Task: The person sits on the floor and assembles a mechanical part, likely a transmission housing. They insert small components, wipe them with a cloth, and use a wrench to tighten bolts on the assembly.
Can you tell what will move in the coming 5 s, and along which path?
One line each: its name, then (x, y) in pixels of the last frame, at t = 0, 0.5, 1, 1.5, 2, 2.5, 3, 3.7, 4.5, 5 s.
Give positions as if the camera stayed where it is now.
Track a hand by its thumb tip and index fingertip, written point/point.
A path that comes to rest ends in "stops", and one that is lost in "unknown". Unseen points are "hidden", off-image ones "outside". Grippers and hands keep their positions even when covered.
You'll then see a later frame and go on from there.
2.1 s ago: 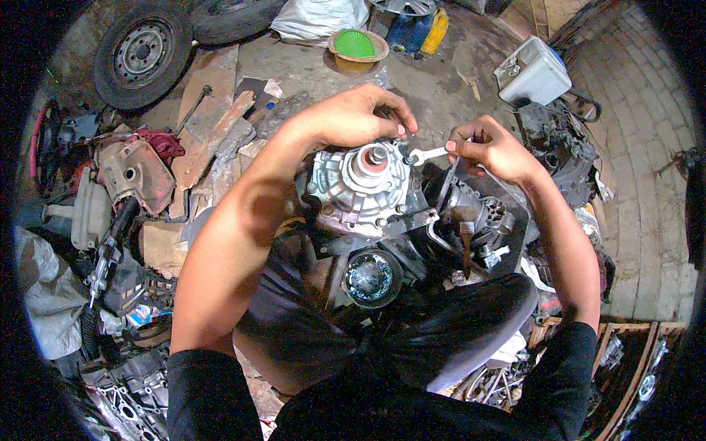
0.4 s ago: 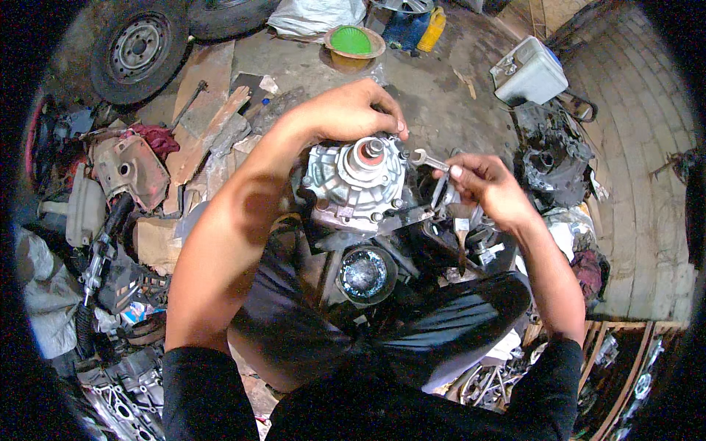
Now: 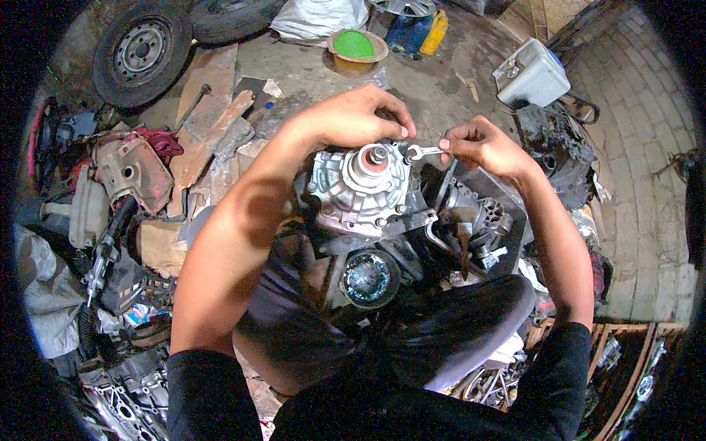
silver open-end wrench: (441, 150) (439, 145) (434, 142) (423, 186) (452, 156) (440, 146) (440, 162) (447, 168) (433, 141) (430, 181)
right hand: (440, 148)/(447, 163) (436, 142)/(448, 150) (429, 144)/(442, 152) (421, 180)/(422, 209) (444, 155)/(450, 180) (428, 149)/(447, 164) (424, 156)/(442, 178) (447, 170)/(437, 172) (431, 150)/(423, 146) (424, 178)/(432, 197)

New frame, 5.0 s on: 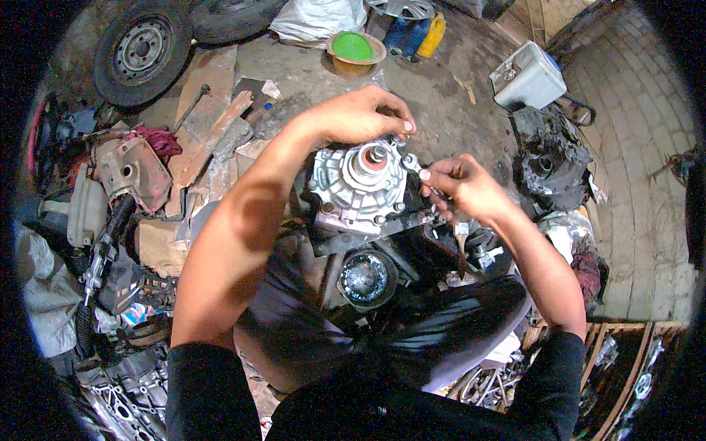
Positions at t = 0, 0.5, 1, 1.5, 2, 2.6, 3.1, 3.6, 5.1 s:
silver open-end wrench: (427, 180) (447, 167) (435, 144) (433, 143) (433, 175) (450, 167) (435, 144) (418, 138) (424, 137)
left hand: (407, 131)/(410, 132) (407, 128)/(409, 132) (406, 75)/(411, 125) stops
right hand: (420, 177)/(429, 196) (440, 164)/(433, 175) (430, 149)/(435, 150) (428, 149)/(432, 146) (420, 165)/(431, 186) (440, 164)/(435, 173) (430, 148)/(429, 146) (415, 151)/(422, 147) (418, 148)/(421, 143)

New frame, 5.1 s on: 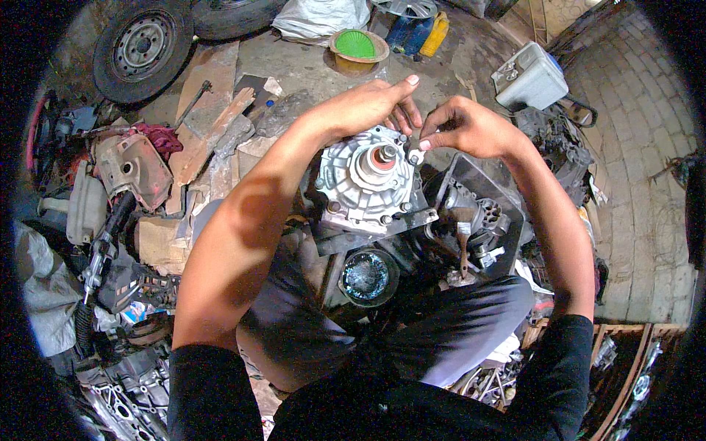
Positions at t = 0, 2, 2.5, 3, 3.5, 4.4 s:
silver open-end wrench: (429, 138) (423, 198) (453, 144) (429, 137) (435, 187) (439, 144)
left hand: (414, 77)/(413, 125) (416, 77)/(416, 124) (417, 77)/(417, 125) (419, 79)/(416, 127) (415, 78)/(413, 126) (384, 70)/(389, 117)
right hand: (424, 148)/(427, 144) (413, 174)/(423, 183) (439, 148)/(440, 150) (425, 149)/(422, 143) (417, 168)/(430, 184) (445, 147)/(437, 139)

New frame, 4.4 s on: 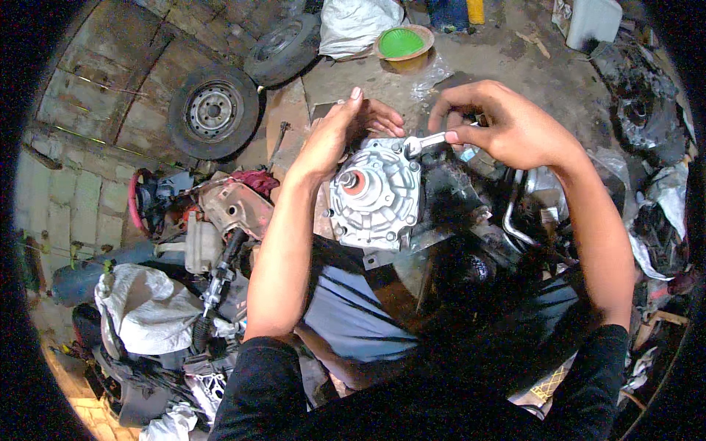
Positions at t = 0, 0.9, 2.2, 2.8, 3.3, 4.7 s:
left hand: (357, 85)/(398, 122) (350, 84)/(392, 123) (350, 82)/(393, 120) (351, 82)/(394, 120) (351, 83)/(393, 120) (402, 133)/(410, 135)
right hand: (453, 138)/(444, 130) (429, 152)/(422, 141) (438, 151)/(436, 137) (439, 145)/(433, 136) (429, 147)/(422, 135) (444, 152)/(435, 131)

